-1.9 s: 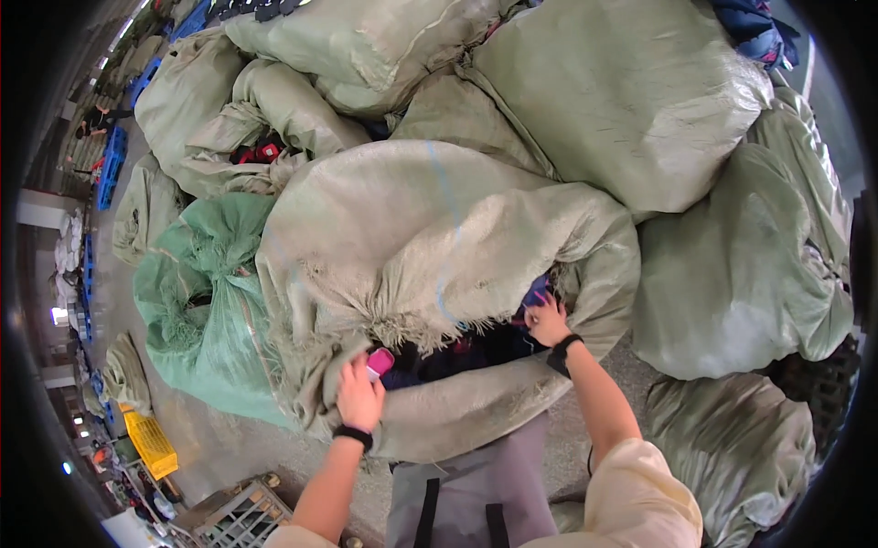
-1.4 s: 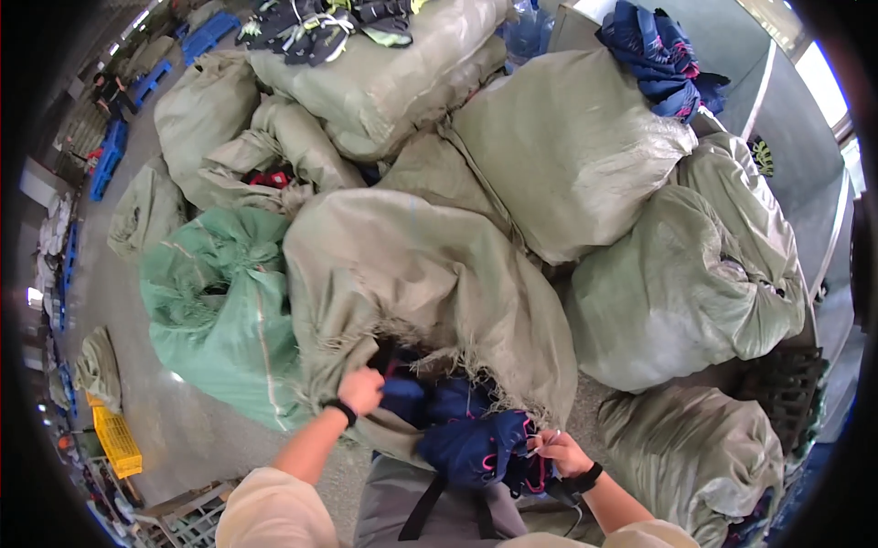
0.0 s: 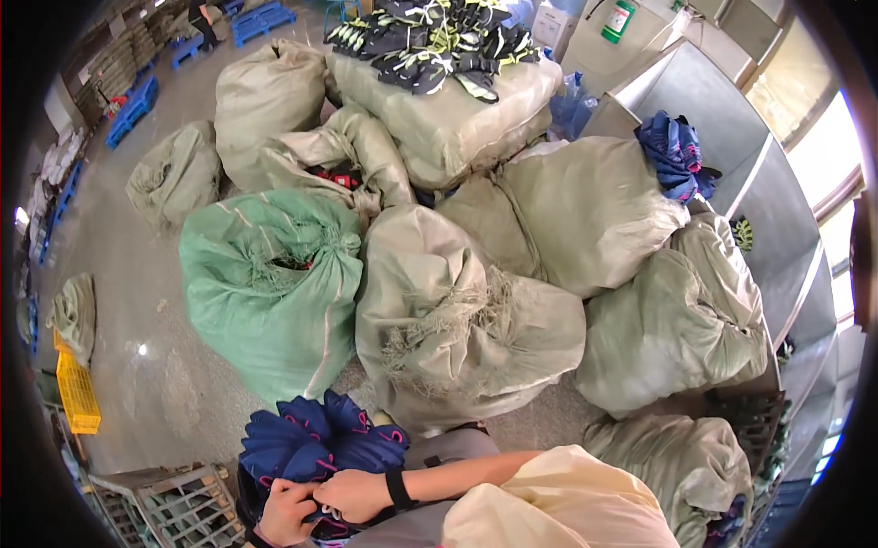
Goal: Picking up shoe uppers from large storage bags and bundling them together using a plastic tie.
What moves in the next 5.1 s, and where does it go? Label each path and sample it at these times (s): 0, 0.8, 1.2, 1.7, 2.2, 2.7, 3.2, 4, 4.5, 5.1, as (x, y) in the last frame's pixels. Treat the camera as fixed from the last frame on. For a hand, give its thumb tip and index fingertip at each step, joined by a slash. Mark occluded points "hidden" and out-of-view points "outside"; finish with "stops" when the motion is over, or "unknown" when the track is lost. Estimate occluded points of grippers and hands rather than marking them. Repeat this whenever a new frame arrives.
bundle of navy and pink shoe uppers: (322, 449) (347, 466) (333, 465) (332, 455) (338, 428) (294, 433) (303, 473) (377, 423) (310, 468) (199, 487)
bundle of navy and pink shoe uppers: hidden (494, 340) (494, 340) (493, 361) (649, 311) (298, 365) (367, 384) hidden hidden hidden
bundle of blue and pink shoe uppers: hidden hidden hidden hidden hidden hidden hidden (476, 375) (512, 266) (189, 320)
left hand: (323, 521)/(321, 513) (333, 526)/(326, 517) (316, 535)/(313, 521) (316, 513)/(310, 501) (324, 474)/(323, 464) (331, 479)/(306, 439) (333, 499)/(330, 489) (395, 533)/(393, 522) (352, 530)/(353, 523) (220, 523)/(214, 510)
right hand: (344, 506)/(335, 502) (456, 420)/(455, 421) (459, 388)/(462, 391) (445, 393)/(448, 387) (623, 299)/(641, 304) (376, 464)/(363, 451) (363, 474)/(366, 469) (487, 382)/(486, 381) (590, 249)/(593, 257) (217, 243)/(217, 274)

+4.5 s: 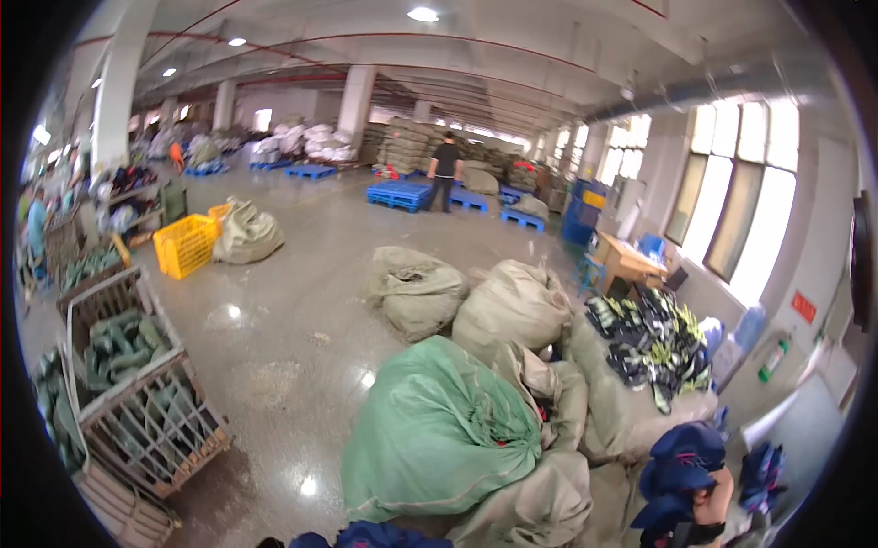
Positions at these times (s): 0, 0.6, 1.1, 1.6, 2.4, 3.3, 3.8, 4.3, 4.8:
bundle of navy and pink shoe uppers: (370, 537) (286, 461) (273, 402) (275, 345) (205, 305) (173, 267) (172, 224) (191, 241) (191, 241)
bundle of navy and pink shoe uppers: hidden hidden (307, 331) (298, 294) (228, 241) (194, 228) (195, 199) (199, 212) (199, 212)
bundle of blue and pink shoe uppers: (679, 479) (490, 404) (370, 315) (316, 269) (276, 231) (226, 219) (220, 212) (200, 216) (166, 191)
left hand: outside (264, 475)/(279, 469) (278, 373)/(291, 368) (287, 311)/(295, 309) (224, 251)/(228, 248) (187, 222)/(189, 221) (183, 185)/(187, 184) (171, 233)/(171, 238) (127, 246)/(127, 250)
right hand: (712, 477)/(711, 481) (579, 396)/(571, 408) (398, 326)/(395, 324) (392, 284)/(393, 286) (291, 232)/(293, 231) (236, 216)/(235, 217) (228, 211)/(229, 211) (211, 207)/(210, 208) (171, 188)/(172, 186)

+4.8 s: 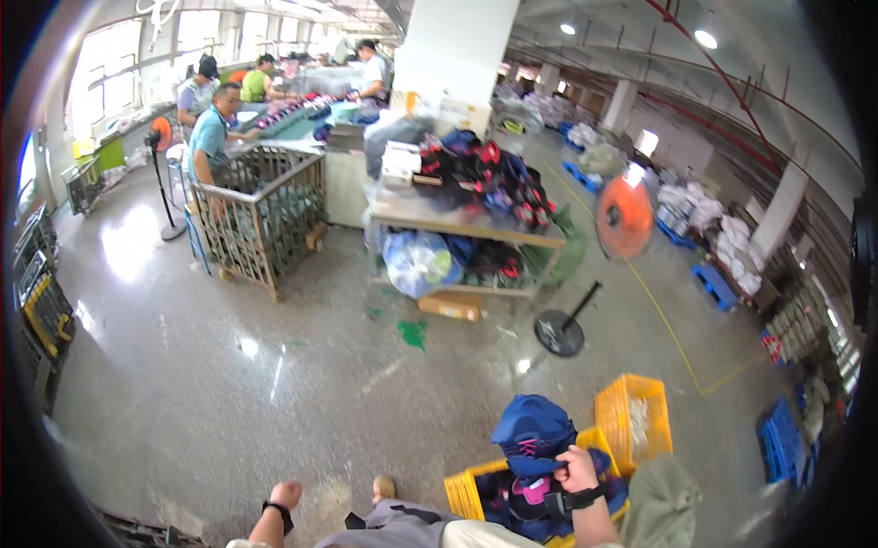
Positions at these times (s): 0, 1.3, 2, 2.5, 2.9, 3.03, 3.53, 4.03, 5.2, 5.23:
bundle of blue and pink shoe uppers: (535, 452) (414, 143) (389, 179) (385, 205) (407, 190) (412, 183) (415, 186) (423, 193) (428, 187) (430, 188)
white tie strip: hidden hidden hidden hidden hidden hidden hidden (438, 221) (423, 206) (420, 206)
left hand: (299, 490)/(298, 493) (377, 229)/(374, 211) (360, 204)/(351, 208) (364, 203)/(356, 204) (380, 197)/(375, 196) (381, 195)/(377, 198) (406, 195)/(388, 181) (391, 204)/(388, 203) (414, 205)/(422, 195) (413, 207)/(421, 197)
right hand: (561, 456)/(571, 453) (413, 146)/(416, 145) (424, 162)/(423, 167) (448, 217)/(447, 218) (480, 202)/(477, 200) (466, 197)/(462, 195) (430, 223)/(438, 218) (476, 215)/(478, 211) (427, 210)/(427, 211) (428, 210)/(429, 212)

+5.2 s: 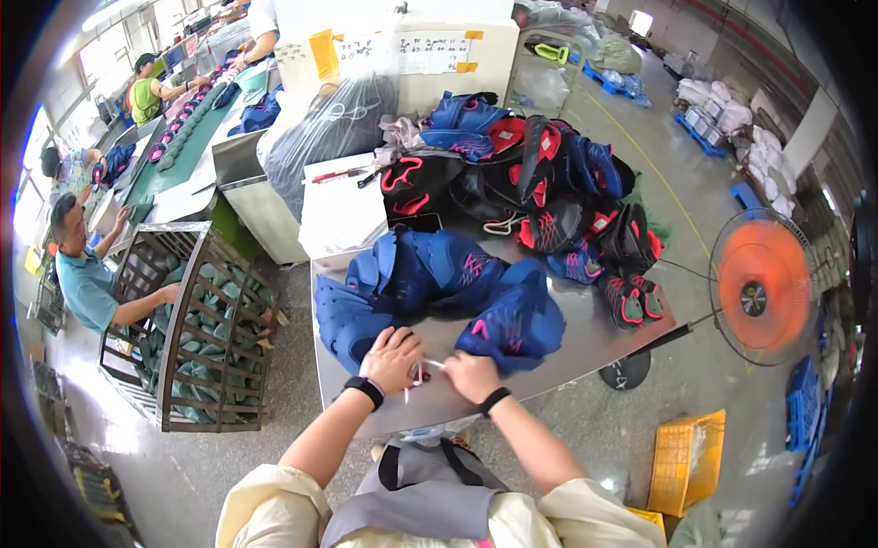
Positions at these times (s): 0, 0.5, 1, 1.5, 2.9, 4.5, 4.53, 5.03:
white tie strip: (428, 364) (452, 367) (453, 363) (450, 379) (465, 374) (463, 375) (463, 375) (445, 396)
small black thread snips: hidden hidden (485, 363) hidden (494, 402) (476, 376) (476, 375) (489, 367)
left hand: (414, 379)/(426, 346) (437, 371)/(435, 369) (437, 371)/(433, 371) (438, 372)/(441, 369) (450, 375)/(450, 374) (448, 400)/(446, 397) (447, 402)/(445, 398) (422, 425)/(424, 420)
right hand: (448, 369)/(450, 368) (483, 367)/(472, 361) (473, 378)/(468, 371) (455, 358)/(456, 354) (464, 415)/(473, 410) (470, 376)/(462, 387) (469, 374)/(463, 384) (460, 360)/(458, 369)

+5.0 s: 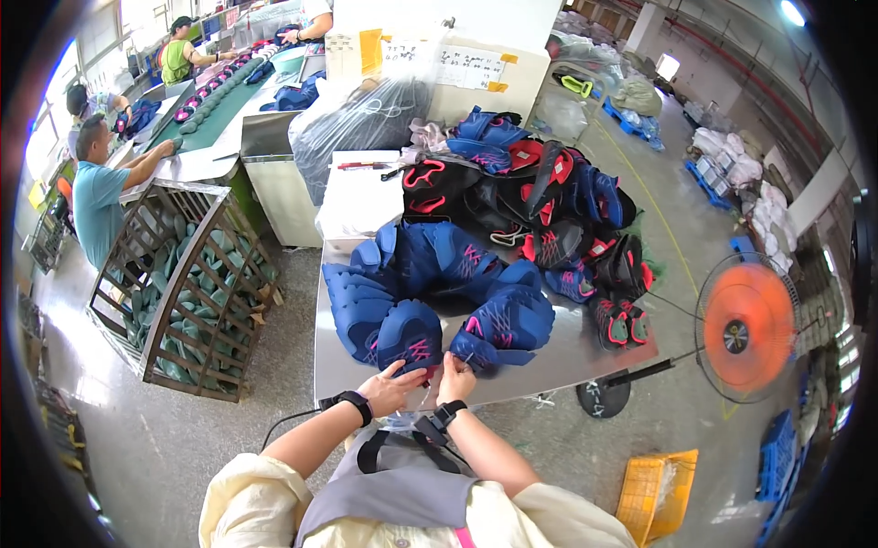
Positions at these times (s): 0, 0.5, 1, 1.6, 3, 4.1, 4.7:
bundle of blue and pink shoe uppers: (436, 295) (438, 293) (442, 292) (441, 291) (433, 288) (380, 306) (385, 304)
white tie strip: (432, 386) (465, 369) (510, 391) (481, 376) stops
small black thread snips: (478, 365) (490, 360) (522, 415) hidden hidden (520, 218) hidden
left hand: (407, 410)/(409, 405) (441, 393)/(456, 382) (506, 356)/(517, 351) (474, 299)/(478, 286) (412, 266)/(413, 261) (410, 270)/(411, 271) (410, 268)/(408, 266)
right hand: (452, 353)/(448, 363) (475, 359)/(476, 363) (513, 424)/(514, 428) (582, 350)/(578, 349) (433, 248)/(427, 245) (511, 207)/(498, 209) (507, 206)/(506, 200)

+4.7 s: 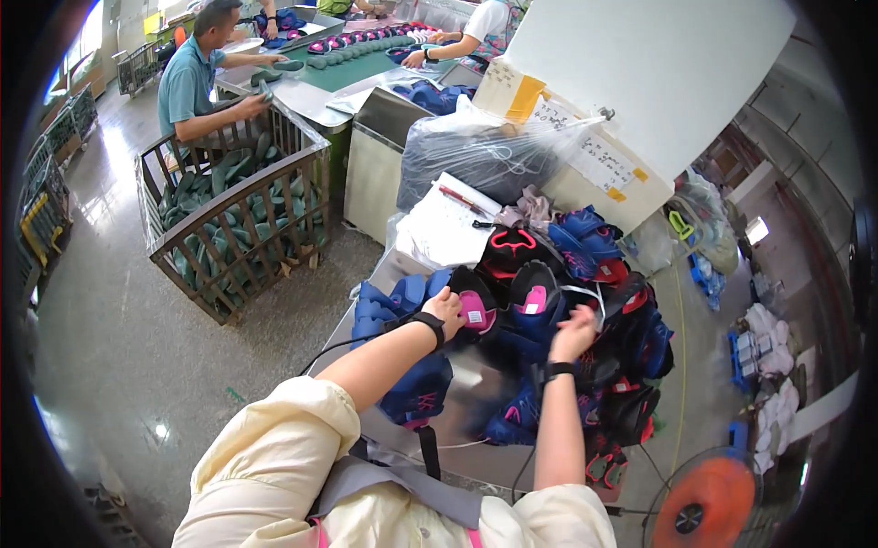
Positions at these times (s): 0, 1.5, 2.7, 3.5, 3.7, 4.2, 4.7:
bundle of blue and pink shoe uppers: (412, 340) (360, 312) (404, 96) (390, 105) (412, 108) stops
left hand: (453, 322)/(452, 319) (271, 336)/(267, 271) (383, 69)/(370, 54) (381, 100)/(383, 93) (356, 101)/(363, 96) (361, 148)/(374, 147) (490, 306)/(522, 292)
right hand: (568, 314)/(569, 308) (329, 318)/(340, 303) (409, 67)/(412, 64) (401, 68)/(402, 70) (361, 59)/(360, 60) (352, 191)/(348, 201) (462, 438)/(481, 454)

